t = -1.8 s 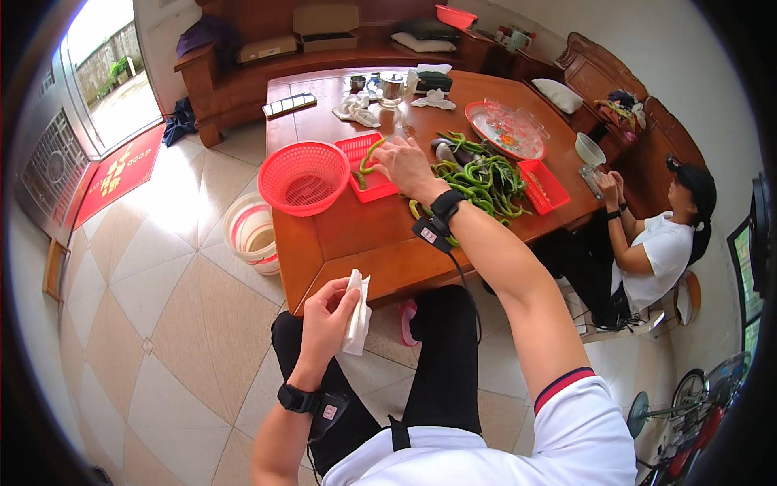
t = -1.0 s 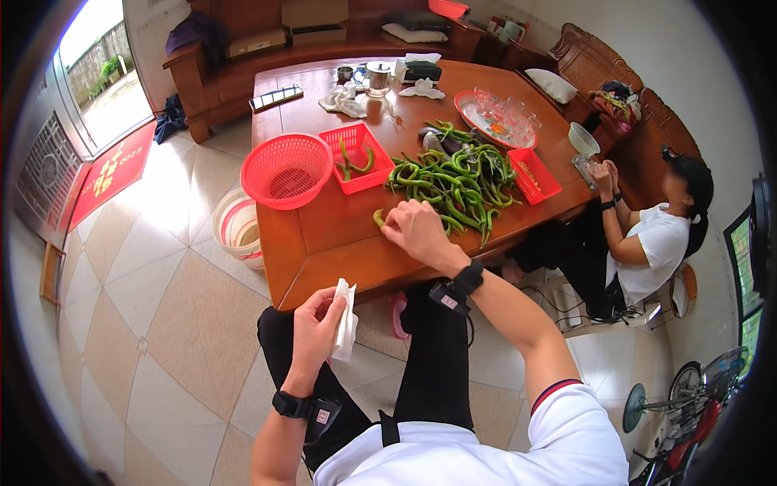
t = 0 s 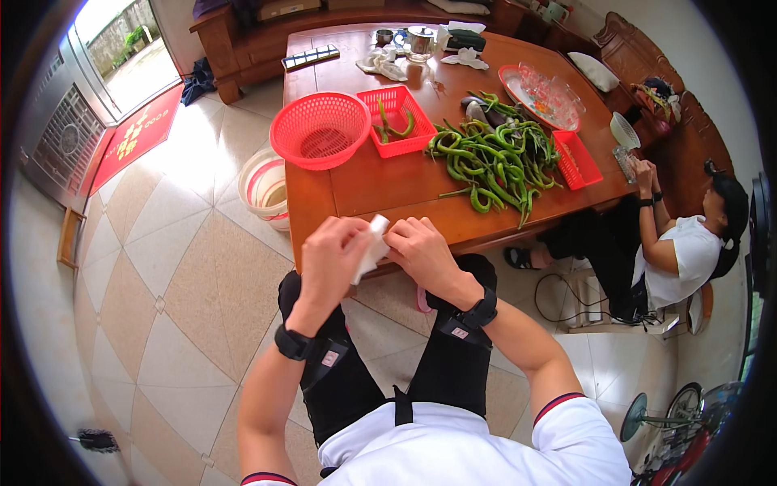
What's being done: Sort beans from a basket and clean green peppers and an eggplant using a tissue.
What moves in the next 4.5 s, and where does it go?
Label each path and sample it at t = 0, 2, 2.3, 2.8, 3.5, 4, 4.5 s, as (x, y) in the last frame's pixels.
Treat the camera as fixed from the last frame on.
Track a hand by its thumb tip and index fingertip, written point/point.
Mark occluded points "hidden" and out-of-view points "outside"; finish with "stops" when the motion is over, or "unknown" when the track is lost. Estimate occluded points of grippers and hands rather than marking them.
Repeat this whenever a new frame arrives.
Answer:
white tissue: (371, 248) (357, 251) (323, 239) (358, 246) (353, 243) (369, 251) (376, 254)
small yellow-green pepper: (381, 251) hidden (354, 235) (372, 252) (368, 254) hidden hidden
left hand: (363, 230)/(360, 222) (352, 244)/(353, 239) (314, 231)/(313, 226) (352, 238)/(350, 234) (342, 233)/(342, 225) (364, 238)/(362, 229) (373, 237)/(371, 230)
right hand: (386, 250)/(387, 243) (366, 221)/(353, 211) (376, 227)/(377, 225) (380, 251)/(386, 248) (384, 253)/(388, 249) stops

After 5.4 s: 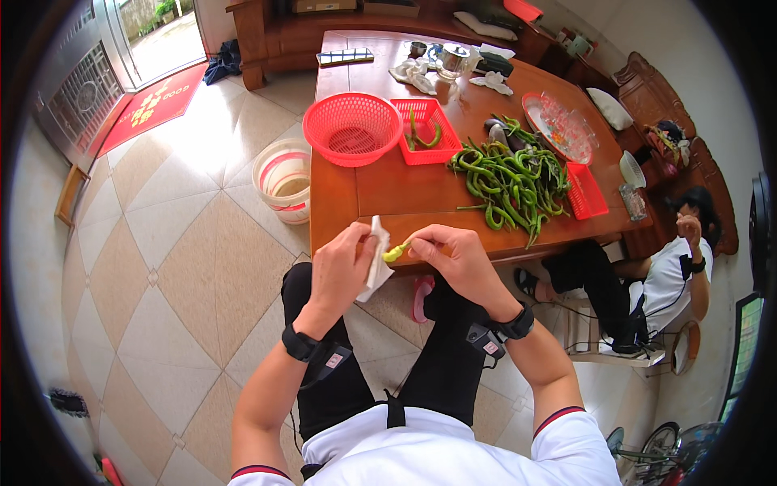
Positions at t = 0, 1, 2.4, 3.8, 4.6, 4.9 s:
white tissue: (375, 260) (336, 264) (371, 251) (386, 251) (388, 264) (408, 245)
small yellow-green pepper: (395, 253) (344, 145) stops
left hand: (372, 234)/(367, 231) (323, 249)/(321, 246) (361, 241)/(366, 232) (376, 255)/(376, 250) (383, 268)/(384, 260) (392, 255)/(395, 246)
right hand: (415, 242)/(408, 241) (468, 184)/(472, 172) (399, 261)/(400, 252) (400, 267)/(402, 260) (406, 262)/(405, 253) (399, 270)/(399, 264)

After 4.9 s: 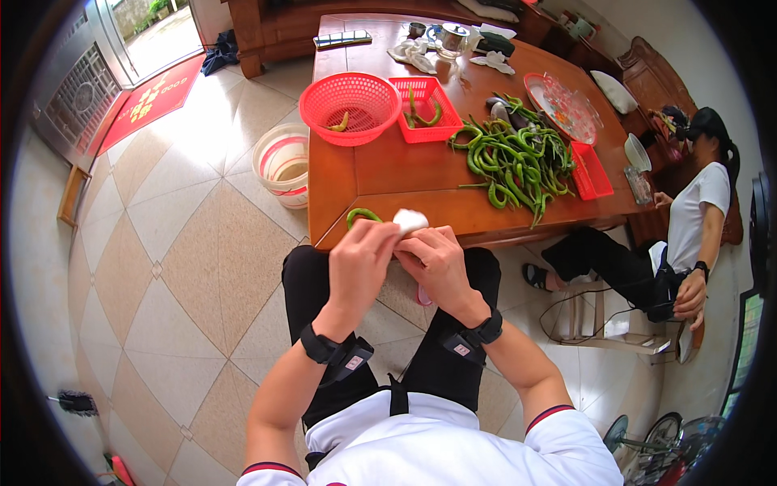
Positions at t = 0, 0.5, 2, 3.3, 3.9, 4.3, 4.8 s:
white tissue: (408, 222) (333, 204) (375, 210) (380, 218) (383, 220) (380, 203) (392, 199)
left hand: (391, 233)/(394, 224) (324, 200)/(325, 196) (358, 204)/(355, 197) (353, 205)/(347, 194) stops
right hand: (400, 249)/(399, 242) (404, 254)/(405, 249) (402, 212)/(404, 199) (391, 233)/(389, 218) (394, 233)/(392, 219) (395, 219)/(397, 200) (406, 217)/(408, 199)

